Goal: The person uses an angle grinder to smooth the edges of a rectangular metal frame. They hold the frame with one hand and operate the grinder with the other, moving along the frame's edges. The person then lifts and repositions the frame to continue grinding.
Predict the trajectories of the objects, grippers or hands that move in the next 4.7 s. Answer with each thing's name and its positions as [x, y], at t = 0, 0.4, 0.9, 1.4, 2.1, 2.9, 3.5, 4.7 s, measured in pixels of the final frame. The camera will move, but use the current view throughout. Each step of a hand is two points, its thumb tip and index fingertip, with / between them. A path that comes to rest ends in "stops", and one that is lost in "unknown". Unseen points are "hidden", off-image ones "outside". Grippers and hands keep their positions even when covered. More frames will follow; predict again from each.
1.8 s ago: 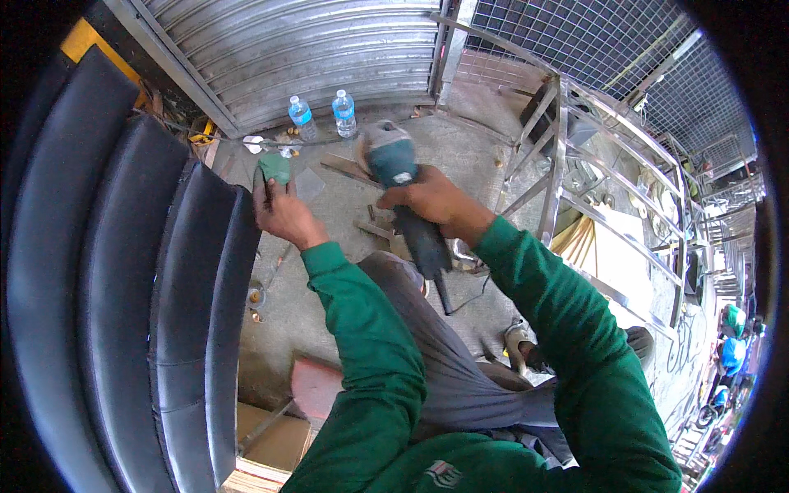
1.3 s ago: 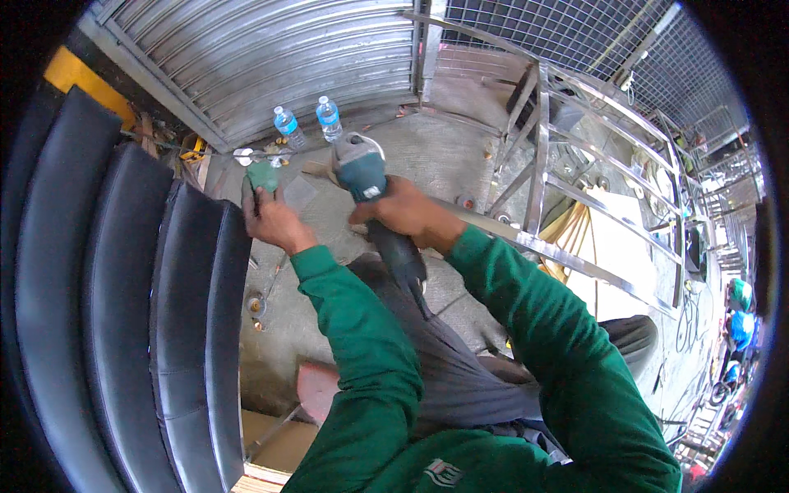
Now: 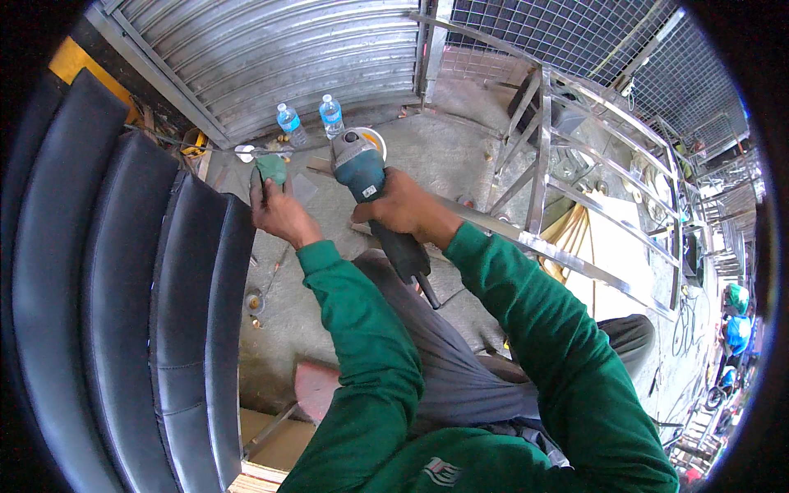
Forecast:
teal angle grinder with buffing wheel: [376, 201] [354, 191] [432, 219] [448, 233] [511, 266] [367, 232] [491, 279] [397, 210]
green polishing compound block: [271, 170] [273, 170] [268, 172] [271, 170] [274, 167] [229, 174] [254, 154] [281, 153]
left hand: [268, 180]/[257, 167] [274, 176]/[261, 170] [276, 176]/[259, 170] [275, 176]/[261, 166] [281, 174]/[264, 166] [229, 191]/[217, 177] [257, 167]/[244, 153] [277, 167]/[264, 147]
right hand: [356, 218]/[365, 198] [335, 209]/[346, 197] [412, 236]/[416, 212] [428, 247]/[435, 226] [488, 275]/[497, 258] [353, 251]/[362, 225] [473, 297]/[475, 271] [384, 233]/[392, 204]

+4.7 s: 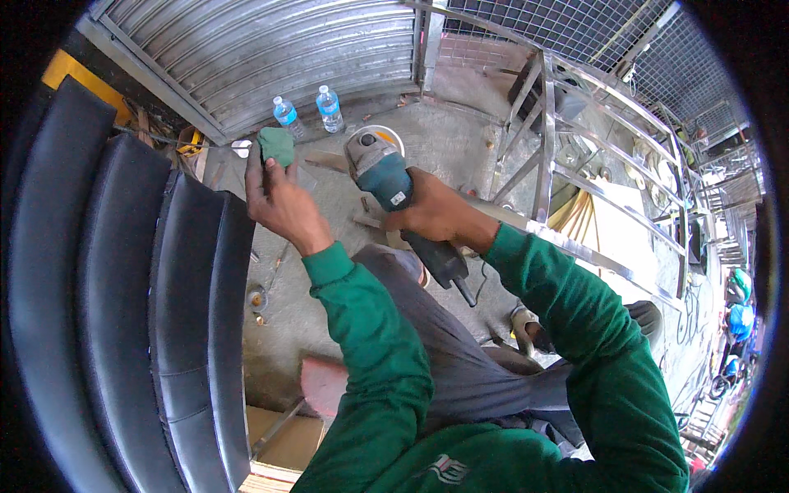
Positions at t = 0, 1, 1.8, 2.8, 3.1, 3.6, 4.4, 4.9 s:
teal angle grinder with buffing wheel: [399, 201] [399, 200] [447, 249] [421, 213] [453, 228] [399, 206] [568, 271] [564, 205]
green polishing compound block: [276, 147] [271, 153] [282, 145] [279, 148] [274, 153] [268, 157] [290, 139] [316, 121]
left hand: [272, 161]/[258, 142] [268, 166]/[256, 151] [282, 156]/[270, 143] [279, 161]/[270, 148] [278, 166]/[266, 155] [268, 170]/[262, 159] [288, 149]/[279, 138] [316, 129]/[304, 116]
right hand: [387, 225]/[394, 195] [379, 218]/[390, 199] [430, 265]/[447, 229] [405, 227]/[431, 200] [434, 240]/[458, 212] [385, 225]/[409, 196] [553, 278]/[552, 267] [549, 204]/[542, 201]

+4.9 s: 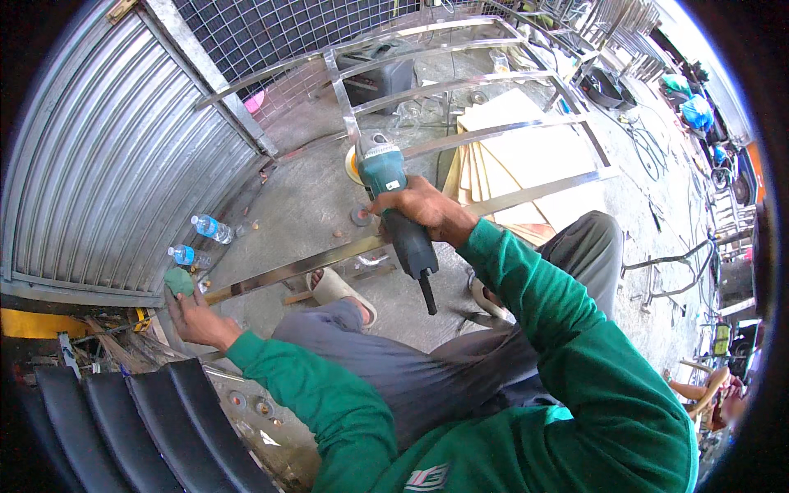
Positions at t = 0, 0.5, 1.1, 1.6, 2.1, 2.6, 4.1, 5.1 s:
teal angle grinder with buffing wheel: [394, 197] [436, 176] [488, 161] [508, 157] [482, 176] [474, 178] [556, 142] [571, 131]
green polishing compound block: [179, 282] [182, 272] [196, 239] [380, 160] [413, 161] [413, 163] [291, 195] [242, 202]
left hand: [182, 290]/[171, 284] [187, 278]/[179, 276] [197, 252]/[188, 243] [367, 167]/[362, 151] [405, 164]/[403, 154] [405, 164]/[406, 155] [281, 203]/[277, 194] [233, 211]/[233, 206]
right hand: [374, 212]/[373, 209] [411, 181]/[413, 186] [473, 158]/[472, 163] [502, 174]/[495, 158] [467, 189]/[465, 172] [460, 192]/[462, 175] [548, 128]/[544, 134] [561, 114]/[558, 121]

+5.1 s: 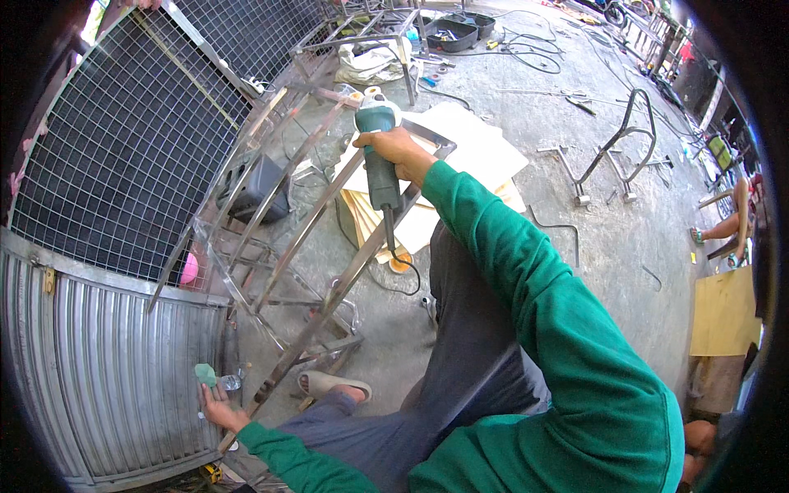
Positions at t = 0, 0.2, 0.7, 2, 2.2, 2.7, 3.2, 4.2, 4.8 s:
teal angle grinder with buffing wheel: [380, 148] [373, 147] [368, 146] [373, 143] [367, 147] [364, 145] [361, 147] [376, 154] [374, 153]
green polishing compound block: [206, 375] [204, 385] [214, 392] [219, 399] stops
left hand: [203, 385]/[204, 379] [201, 396]/[201, 391] [212, 404]/[212, 401] stops

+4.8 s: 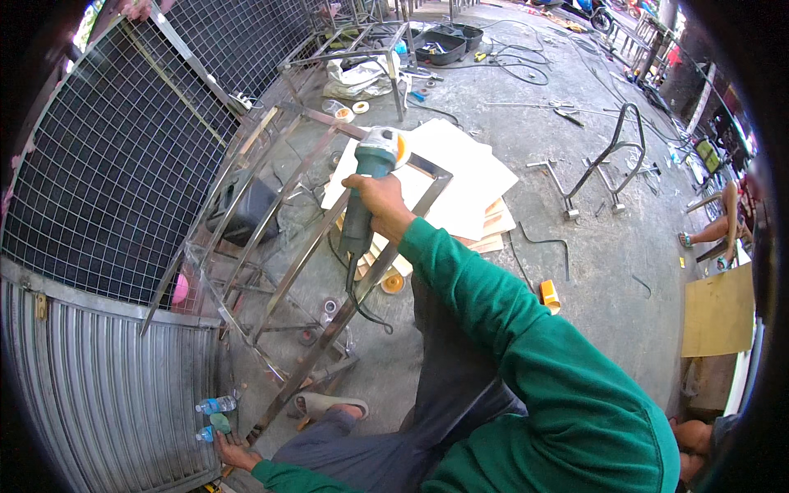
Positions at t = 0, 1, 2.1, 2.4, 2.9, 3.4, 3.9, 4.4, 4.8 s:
teal angle grinder with buffing wheel: [369, 184] [399, 190] [360, 206] [377, 179] [384, 192] [384, 202] [403, 154] [366, 187] [403, 147]
green polishing compound block: [219, 423] [220, 416] [224, 423] [225, 424] [228, 418] [230, 408] [227, 416] stops
left hand: [217, 434]/[215, 430] [216, 428]/[214, 423] [220, 434]/[218, 430] [222, 434]/[220, 431] [224, 431]/[222, 425] [225, 421]/[223, 415] [224, 429]/[223, 423] stops
right hand: [347, 182]/[359, 180] [373, 183]/[388, 181] [339, 206]/[348, 206] [350, 180]/[358, 180] [368, 198]/[374, 196] [370, 217]/[379, 206] [387, 167]/[395, 162] [360, 205]/[368, 196] [387, 161]/[397, 158]

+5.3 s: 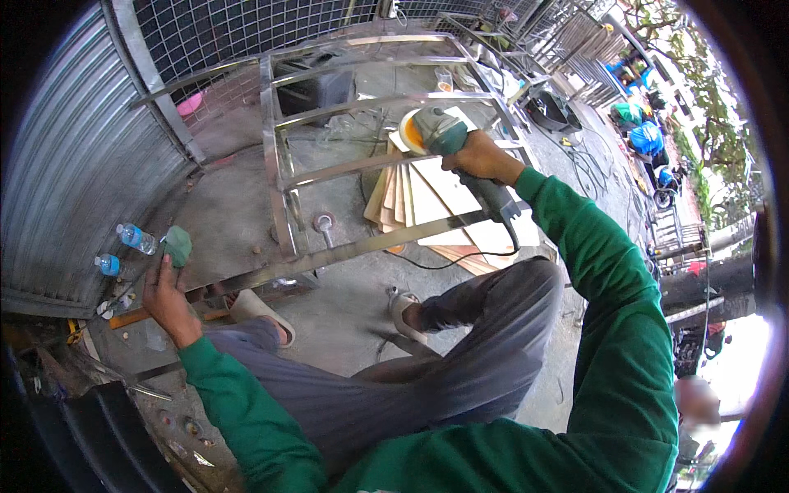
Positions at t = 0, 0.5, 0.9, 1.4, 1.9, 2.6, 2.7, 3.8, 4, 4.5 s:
teal angle grinder with buffing wheel: [459, 153] [473, 151] [492, 157] [391, 161] [358, 165] [332, 169] [332, 169] [312, 158] [305, 159] [312, 208]
green polishing compound block: [178, 245] [159, 242] [162, 182] [160, 185] [158, 186] [157, 187] [156, 187] [150, 192] [152, 190] [146, 195]
left hand: [163, 259]/[161, 251] [143, 252]/[142, 247] [147, 189]/[149, 185] [148, 194]/[150, 191] [146, 196]/[145, 193] [143, 197]/[145, 193] [144, 197]/[144, 193] [140, 203]/[141, 200] stops
right hand: [445, 164]/[455, 164] [461, 164]/[471, 164] [478, 171]/[484, 168] [381, 181]/[390, 167] [351, 190]/[360, 170] [325, 194]/[340, 176] [324, 194]/[339, 175] [303, 182]/[319, 166] [300, 186]/[315, 169] [316, 231]/[320, 203]

